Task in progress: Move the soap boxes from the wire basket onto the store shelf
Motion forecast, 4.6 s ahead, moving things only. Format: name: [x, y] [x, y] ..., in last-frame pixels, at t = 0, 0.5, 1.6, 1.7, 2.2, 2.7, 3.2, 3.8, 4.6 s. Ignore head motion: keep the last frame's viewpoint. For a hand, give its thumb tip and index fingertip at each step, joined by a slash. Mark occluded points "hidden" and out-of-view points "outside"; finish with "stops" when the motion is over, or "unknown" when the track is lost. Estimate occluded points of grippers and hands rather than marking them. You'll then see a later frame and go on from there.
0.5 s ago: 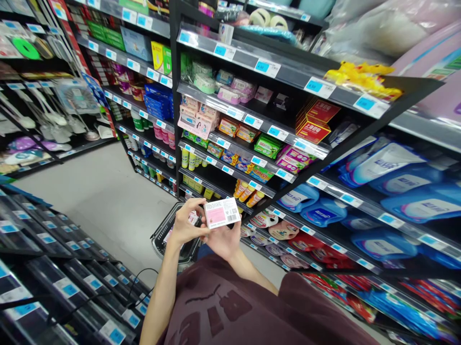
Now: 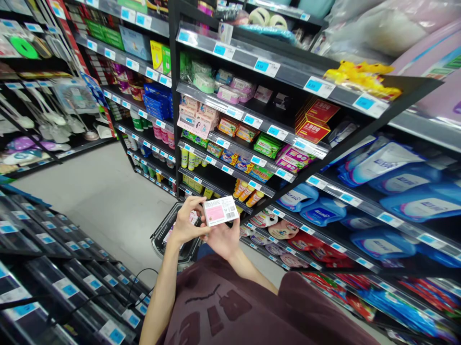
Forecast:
left hand: [210, 224]/[207, 199] [212, 227]/[207, 201] [211, 219]/[221, 201] [210, 218]/[220, 202] [210, 217]/[207, 193] [209, 217]/[207, 192] [214, 221]/[210, 193] [217, 224]/[215, 197] [214, 230]/[215, 202]
right hand: [235, 212]/[212, 213] [239, 214]/[212, 212] [212, 221]/[223, 203] [212, 220]/[228, 202] [218, 220]/[238, 206] [225, 220]/[240, 213] [228, 220]/[240, 214] [229, 222]/[227, 209] [229, 217]/[213, 210]

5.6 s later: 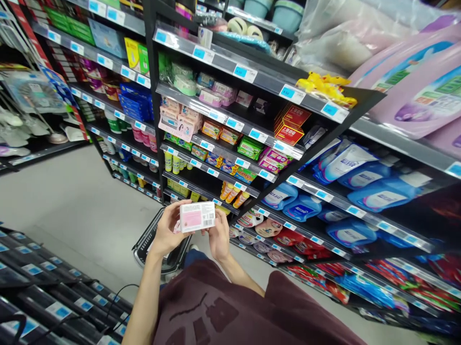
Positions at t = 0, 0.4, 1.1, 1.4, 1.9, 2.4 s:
right hand: [215, 218]/[213, 211] [215, 219]/[212, 212] [215, 220]/[211, 211] [215, 220]/[211, 212] [215, 218]/[209, 209] [197, 234]/[211, 204]

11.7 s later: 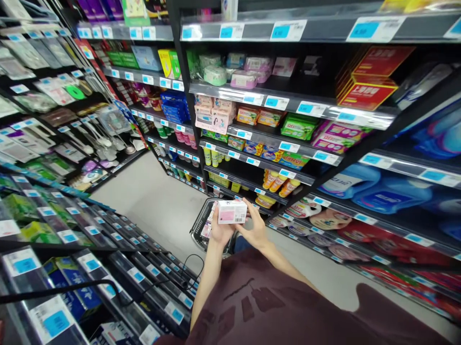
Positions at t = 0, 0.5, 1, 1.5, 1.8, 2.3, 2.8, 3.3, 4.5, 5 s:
pink and white LUX soap box: [232, 212] [234, 213] [234, 214] [235, 214] [235, 215] [236, 214] [236, 214] [236, 214] [251, 209] [250, 212]
left hand: [216, 205]/[237, 200] [223, 204]/[244, 202] [225, 204]/[245, 203] [226, 205]/[244, 203] [226, 205]/[244, 202] [228, 205]/[245, 202] [227, 205]/[244, 202] [225, 205]/[240, 202] [255, 223]/[239, 197] [251, 222]/[236, 197]
right hand: [236, 221]/[245, 199] [236, 224]/[246, 205] [236, 227]/[247, 208] [236, 229]/[245, 208] [236, 229]/[244, 208] [237, 228]/[245, 207] [237, 227]/[245, 207] [237, 226]/[245, 205] [267, 204]/[247, 202] [265, 204]/[249, 204]

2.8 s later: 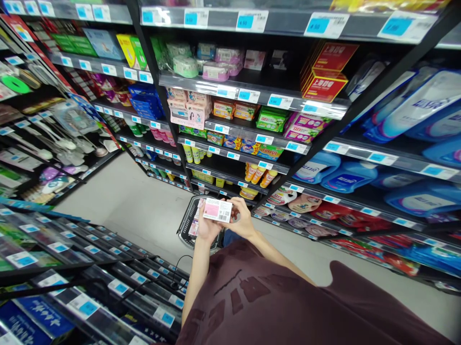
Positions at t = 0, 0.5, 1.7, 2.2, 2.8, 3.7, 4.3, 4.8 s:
pink and white LUX soap box: [218, 210] [218, 209] [231, 203] [231, 206] [231, 206] [230, 208] [226, 209] [239, 206]
left hand: [208, 202]/[225, 197] [206, 202]/[221, 197] [236, 216]/[218, 192] stops
right hand: [220, 223]/[226, 201] [220, 222]/[226, 200] [246, 197]/[228, 197] [245, 197]/[230, 199] [245, 197]/[231, 199] [243, 197]/[231, 200] [231, 206]/[227, 198] [248, 198]/[229, 198]

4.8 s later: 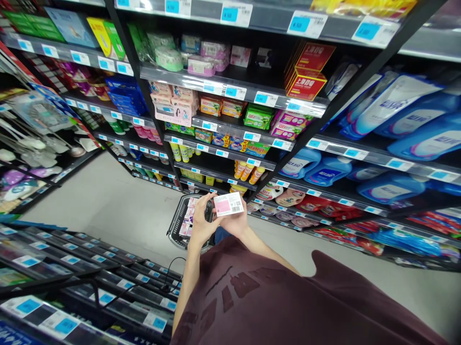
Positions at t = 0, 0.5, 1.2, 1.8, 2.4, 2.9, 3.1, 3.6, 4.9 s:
pink and white LUX soap box: [228, 204] [232, 204] [233, 205] [232, 206] [228, 204] [222, 206] [220, 206] [223, 200] [217, 197]
left hand: [222, 214]/[211, 194] [222, 216]/[212, 194] [224, 217]/[213, 195] [224, 218]/[213, 195] [221, 216]/[213, 196] [225, 217]/[221, 196] [224, 215]/[220, 196] [216, 210]/[211, 193] [205, 206]/[204, 196]
right hand: [238, 196]/[219, 196] [239, 197]/[221, 196] [239, 197]/[220, 198] [238, 197]/[219, 198] [237, 196]/[218, 198] [224, 205]/[221, 198] [225, 203]/[223, 195] [236, 198]/[235, 192] [228, 203]/[231, 192]

